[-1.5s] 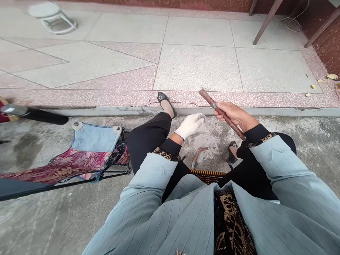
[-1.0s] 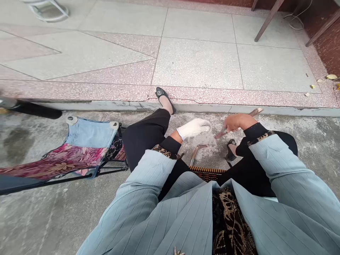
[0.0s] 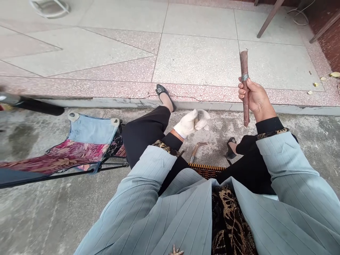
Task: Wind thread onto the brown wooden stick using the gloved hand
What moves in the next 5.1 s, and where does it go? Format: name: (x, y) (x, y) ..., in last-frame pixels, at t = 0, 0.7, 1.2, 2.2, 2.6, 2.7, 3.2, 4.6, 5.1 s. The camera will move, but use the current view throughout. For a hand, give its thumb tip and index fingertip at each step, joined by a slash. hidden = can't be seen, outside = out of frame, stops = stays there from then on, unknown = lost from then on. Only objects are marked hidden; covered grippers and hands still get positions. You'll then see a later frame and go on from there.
brown wooden stick: (245, 88) (229, 98) (219, 110) (229, 99) (229, 132) (222, 124) (235, 120) (220, 104) (225, 100)
coil of thin grey thread: (203, 117) (190, 109) (203, 115) (212, 126) (202, 117) (202, 117) (207, 126) (205, 121) (204, 117)
left hand: (198, 106)/(210, 118) (196, 116)/(197, 106) (205, 116)/(208, 116) (214, 128)/(214, 132) (204, 119)/(206, 121) (204, 119)/(205, 121) (210, 127)/(209, 130) (205, 110)/(212, 119) (207, 114)/(212, 116)
right hand: (245, 74)/(240, 80) (225, 98)/(225, 99) (209, 104)/(212, 108) (224, 101)/(224, 102) (226, 136)/(228, 138) (221, 128)/(220, 130) (228, 125)/(229, 126) (220, 105)/(216, 108) (225, 99)/(222, 102)

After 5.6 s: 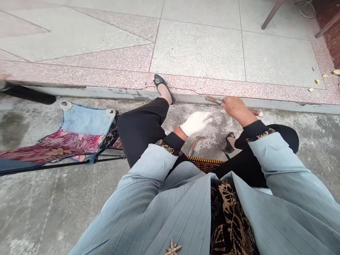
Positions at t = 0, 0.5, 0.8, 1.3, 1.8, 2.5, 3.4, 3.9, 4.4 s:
brown wooden stick: (232, 106) (223, 120) (218, 111) (216, 109) (224, 125) (224, 104) (222, 106) (223, 128) (217, 111)
left hand: (212, 119)/(212, 119) (209, 116)/(210, 118) (210, 113)/(211, 116) (211, 112)/(211, 115) (208, 120)/(209, 120) (211, 123)/(212, 125) (210, 121)/(211, 124) (206, 121)/(208, 122) (211, 119)/(210, 122)
right hand: (222, 105)/(224, 106) (221, 124)/(215, 125) (216, 114)/(206, 108) (211, 110)/(212, 112) (221, 128)/(221, 129) (216, 105)/(221, 109) (215, 107)/(220, 112) (216, 132)/(220, 133) (211, 116)/(217, 116)

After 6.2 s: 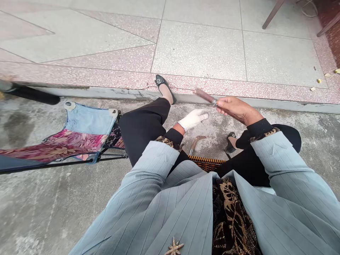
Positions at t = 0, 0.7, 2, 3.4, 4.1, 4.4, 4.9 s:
brown wooden stick: (219, 105) (225, 109) (231, 84) (242, 82) (247, 79) (242, 86) (239, 81)
coil of thin grey thread: (205, 115) (205, 120) (213, 97) (211, 87) (211, 90) (219, 104) (215, 100)
curved hooked tool: (195, 142) (195, 142) (195, 142) (198, 115) (192, 114) stops
left hand: (210, 117)/(210, 121) (210, 122)/(209, 126) (217, 96)/(215, 102) (213, 88)/(213, 94) (213, 92)/(212, 97) (221, 106)/(217, 110) (219, 101)/(217, 106)
right hand: (215, 104)/(219, 112) (221, 115)/(224, 117) (228, 89)/(230, 92) (237, 87)/(233, 90) (243, 84)/(238, 88) (239, 88)/(239, 91) (236, 84)/(238, 89)

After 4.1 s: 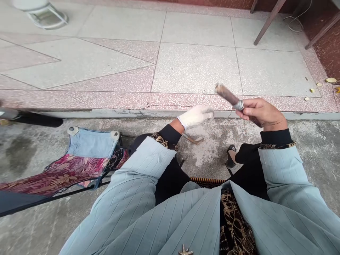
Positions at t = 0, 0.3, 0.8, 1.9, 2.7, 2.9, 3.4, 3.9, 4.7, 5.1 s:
brown wooden stick: (243, 108) (239, 107) (236, 107) (233, 109) (232, 115) (233, 112) (221, 136) (242, 118) (245, 106) (232, 122)
coil of thin grey thread: (210, 113) (218, 127) (214, 122) (213, 123) (210, 119) (218, 131) (213, 123) (217, 126) (219, 121) (209, 111)
left hand: (212, 115)/(212, 119) (221, 130)/(217, 133) (218, 123)/(216, 127) (217, 128)/(214, 131) (211, 120)/(211, 123) (217, 132)/(217, 136) (215, 124)/(216, 126) (222, 130)/(217, 134) (224, 121)/(223, 127) (213, 114)/(212, 118)
right hand: (239, 114)/(235, 116) (237, 108)/(236, 111) (233, 109)/(235, 113) (231, 114)/(231, 117) (231, 120)/(233, 122) (230, 115)/(231, 117) (222, 139)/(225, 140) (230, 121)/(233, 123) (236, 105)/(236, 106) (230, 125)/(230, 126)

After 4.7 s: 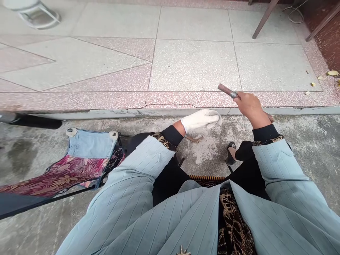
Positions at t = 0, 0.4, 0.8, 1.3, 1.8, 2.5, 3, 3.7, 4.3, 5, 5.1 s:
brown wooden stick: (243, 101) (230, 118) (239, 120) (238, 101) (228, 109) (239, 122) (239, 101) (239, 98) (226, 133) (231, 128) (227, 133)
coil of thin grey thread: (217, 118) (206, 108) (213, 120) (216, 123) (207, 112) (212, 122) (217, 125) (213, 120) (207, 112) stops
left hand: (221, 118)/(221, 124) (211, 111)/(210, 115) (217, 122)/(216, 125) (219, 125)/(217, 128) (211, 113)/(210, 117) (214, 126)/(213, 128) (218, 126)/(217, 128) (215, 122)/(215, 124) (209, 115)/(209, 117) (211, 117)/(211, 118) (210, 114)/(210, 117)
right hand: (234, 101)/(234, 102) (227, 121)/(228, 122) (229, 123)/(231, 126) (232, 102)/(234, 106) (225, 116)/(226, 119) (228, 127)/(228, 129) (234, 101)/(234, 100) (233, 99)/(233, 102) (223, 133)/(223, 130) (225, 131)/(225, 128) (226, 132)/(225, 129)

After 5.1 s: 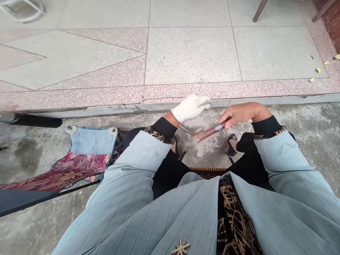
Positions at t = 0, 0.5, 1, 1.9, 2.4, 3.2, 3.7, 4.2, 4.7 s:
brown wooden stick: (226, 124) (233, 92) (221, 116) (224, 120) (233, 98) (240, 112) (234, 98) (224, 118) (232, 100)
coil of thin grey thread: (207, 104) (213, 111) (207, 104) (210, 110) (213, 116) (210, 107) (214, 115) (205, 104) (214, 115)
left hand: (208, 106)/(208, 108) (214, 112)/(215, 115) (209, 107)/(209, 110) (211, 112)/(211, 115) (217, 119)/(214, 122) (210, 110)/(212, 113) (216, 117)/(214, 120) (207, 106)/(207, 109) (216, 118)/(215, 121)
right hand: (225, 124)/(224, 121) (231, 96)/(231, 99) (221, 121)/(223, 123) (228, 126)/(220, 126) (230, 103)/(228, 103) (231, 116)/(231, 117) (233, 102)/(232, 103) (226, 124)/(223, 125) (226, 102)/(226, 103)

